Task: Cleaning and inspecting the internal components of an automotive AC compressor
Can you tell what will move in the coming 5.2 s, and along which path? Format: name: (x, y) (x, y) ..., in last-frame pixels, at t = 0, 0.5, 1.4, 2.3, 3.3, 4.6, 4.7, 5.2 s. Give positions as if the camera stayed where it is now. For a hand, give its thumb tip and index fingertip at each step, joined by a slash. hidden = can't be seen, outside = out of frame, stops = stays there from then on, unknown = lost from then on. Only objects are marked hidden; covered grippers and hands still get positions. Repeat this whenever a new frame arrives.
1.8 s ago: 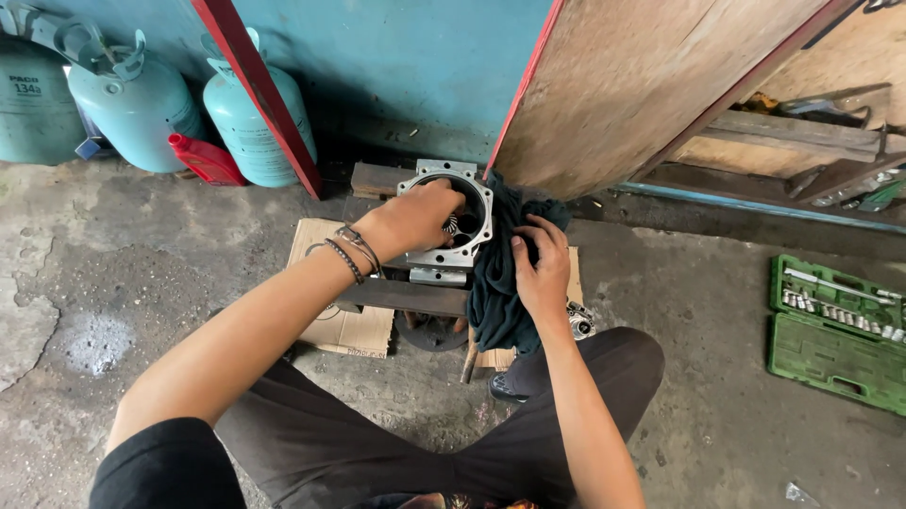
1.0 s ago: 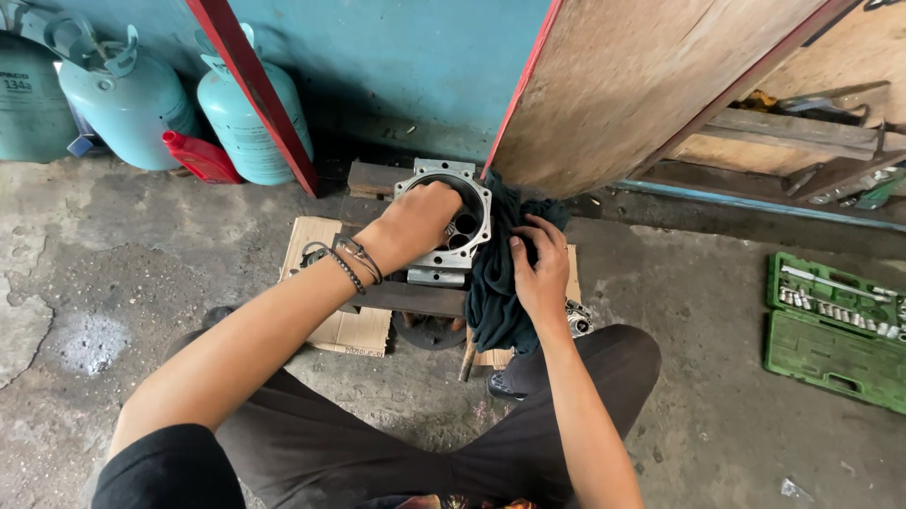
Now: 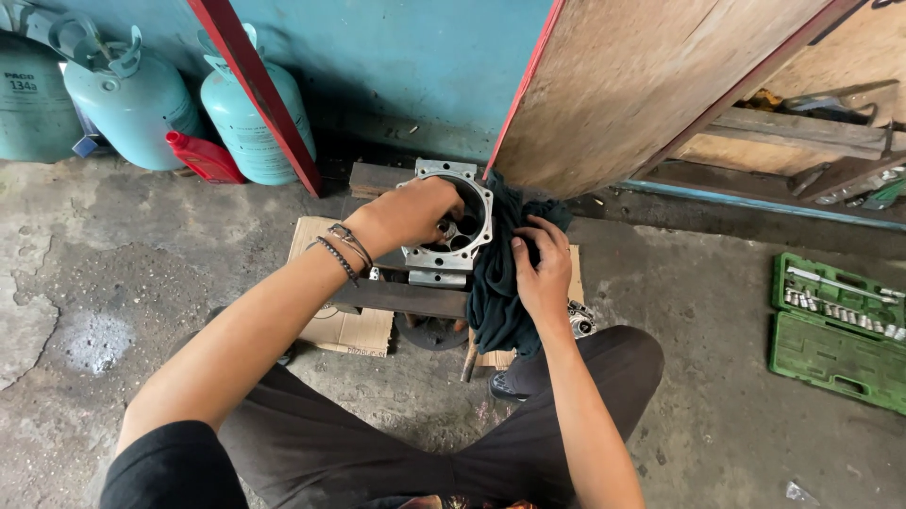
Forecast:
dark green cloth rag: (500, 274) (501, 274) (493, 279) (519, 312) stops
steel bevel gear with shaft: (447, 230) (446, 228) (432, 243) stops
wobble plate with seven pistons: hidden hidden (262, 259) (262, 259) (242, 264) (246, 281) (227, 275) (213, 262)
left hand: (448, 241)/(452, 217) (446, 232)/(459, 216) (289, 172)/(255, 130) (245, 280)/(251, 274) (275, 280)/(258, 269) (259, 312)/(268, 301) (243, 308)/(256, 300) (250, 290)/(250, 281)
right hand: (517, 239)/(515, 235) (517, 240)/(516, 235) (506, 240)/(507, 230) (495, 290)/(516, 276) (305, 450)/(303, 444) (260, 373)/(272, 348) (244, 344)/(265, 322) (251, 265)/(272, 263)

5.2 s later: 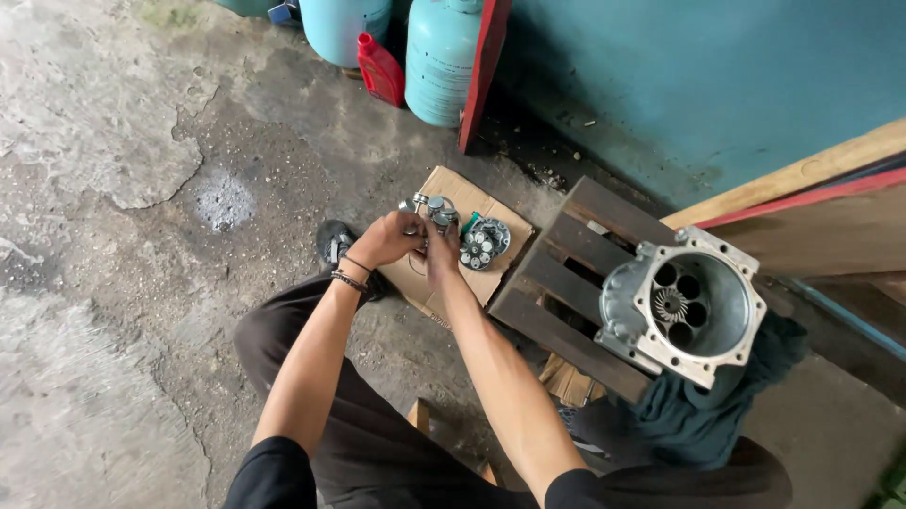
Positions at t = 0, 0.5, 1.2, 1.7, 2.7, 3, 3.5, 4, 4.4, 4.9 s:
dark green cloth rag: (708, 403) (708, 403) (708, 403) (708, 403) (708, 403) (780, 436) (769, 431) (790, 467) (772, 437) outside
wobble plate with seven pistons: (428, 216) (431, 215) (628, 505) outside outside outside outside outside outside outside
left hand: (422, 243)/(421, 232) (396, 203)/(393, 182) (453, 365)/(520, 339) outside/(686, 502) outside outside outside outside outside outside
right hand: (424, 212)/(437, 215) (432, 228)/(440, 223) (532, 403)/(538, 364) outside outside outside outside outside outside outside

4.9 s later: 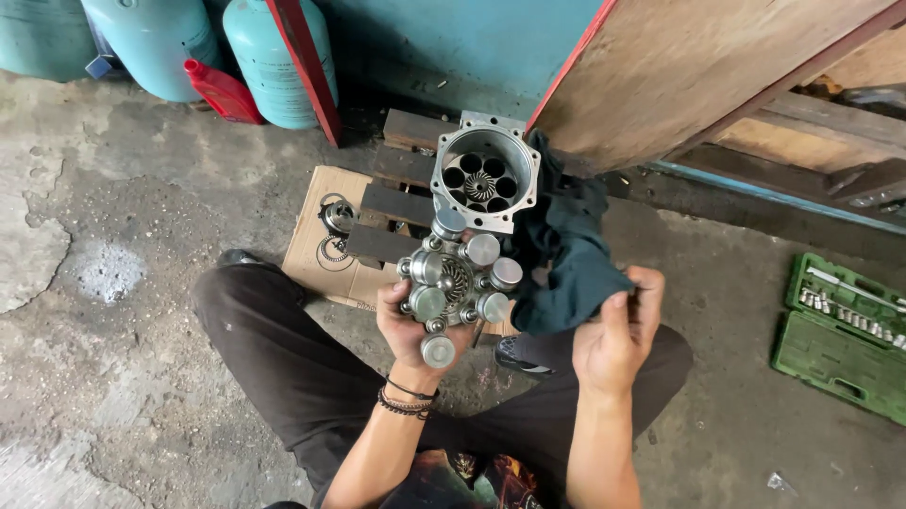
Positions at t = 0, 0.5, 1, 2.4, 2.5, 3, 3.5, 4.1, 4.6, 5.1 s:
dark green cloth rag: (566, 252) (559, 252) (545, 265) (553, 252) stops
wobble plate with seven pistons: (454, 280) (465, 291) (455, 270) (475, 277) (474, 276) (459, 275) (458, 279) (461, 297) (466, 300) (470, 301)
left hand: (408, 280)/(438, 242) (425, 295)/(454, 238) (404, 271)/(446, 225) (430, 278)/(453, 262) (427, 279)/(447, 264) (411, 279)/(434, 258) (408, 285)/(422, 269) (417, 298)/(438, 254) (420, 304)/(442, 267) (419, 303)/(436, 288)
right hand: (612, 293)/(623, 276) (554, 309)/(598, 269) (502, 364)/(514, 354) (473, 343)/(480, 273) (478, 346)/(480, 275) (490, 357)/(507, 312) (500, 363)/(520, 318) (502, 341)/(547, 283) (499, 340)/(542, 268) (480, 334)/(531, 313)

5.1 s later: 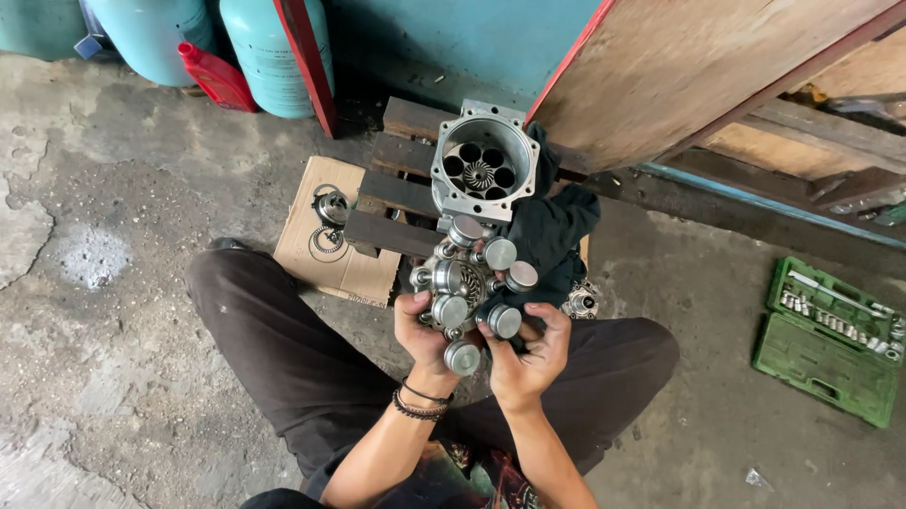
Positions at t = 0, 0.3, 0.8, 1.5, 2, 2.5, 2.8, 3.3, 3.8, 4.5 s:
wobble plate with seven pistons: (471, 288) (469, 288) (450, 284) (463, 296) (467, 300) (472, 299) (471, 301) (463, 300) (470, 306) (474, 313)
left hand: (422, 288)/(440, 273) (418, 288)/(438, 277) (400, 287)/(423, 256) (404, 305)/(423, 287) (425, 278)/(440, 279) (424, 285)/(440, 283) (423, 286)/(441, 282) (416, 285)/(432, 284) (429, 276)/(447, 281) (437, 287)/(451, 287)
right hand: (479, 323)/(531, 303) (481, 327)/(538, 313) (484, 337)/(538, 298) (516, 318)/(544, 251) (496, 323)/(525, 250) (505, 315)/(551, 262) (487, 319)/(535, 281) (498, 350)/(537, 288) (509, 344)/(541, 262) (522, 338)/(487, 236)

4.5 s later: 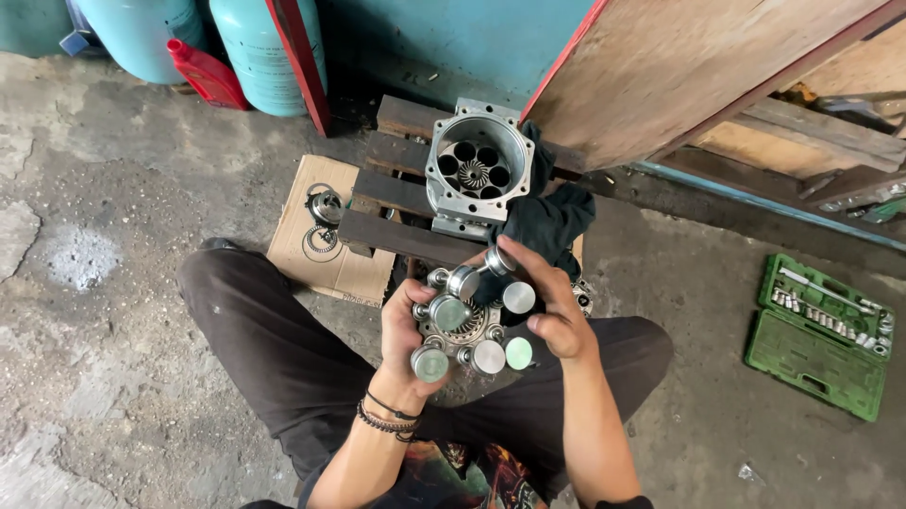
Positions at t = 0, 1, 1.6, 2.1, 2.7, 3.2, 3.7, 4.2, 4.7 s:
wobble plate with seven pistons: (471, 314) (463, 308) (459, 298) (454, 300) (455, 307) (469, 316) (461, 313) (460, 313) (468, 311)
left hand: (434, 288)/(448, 288) (431, 270)/(435, 284) (424, 270)/(449, 265) (425, 262)/(451, 252) (412, 281)/(433, 263) (436, 290)/(456, 287) (430, 284)/(439, 281) (434, 284)/(442, 278) (428, 296)/(488, 257)
right hand: (520, 339)/(484, 237) (509, 321)/(504, 220) (498, 317)/(486, 236) (521, 319)/(522, 242) (501, 332)/(525, 264) (530, 330)/(546, 258) (510, 301)/(534, 294) (505, 295)/(558, 274) (498, 309)/(532, 265)

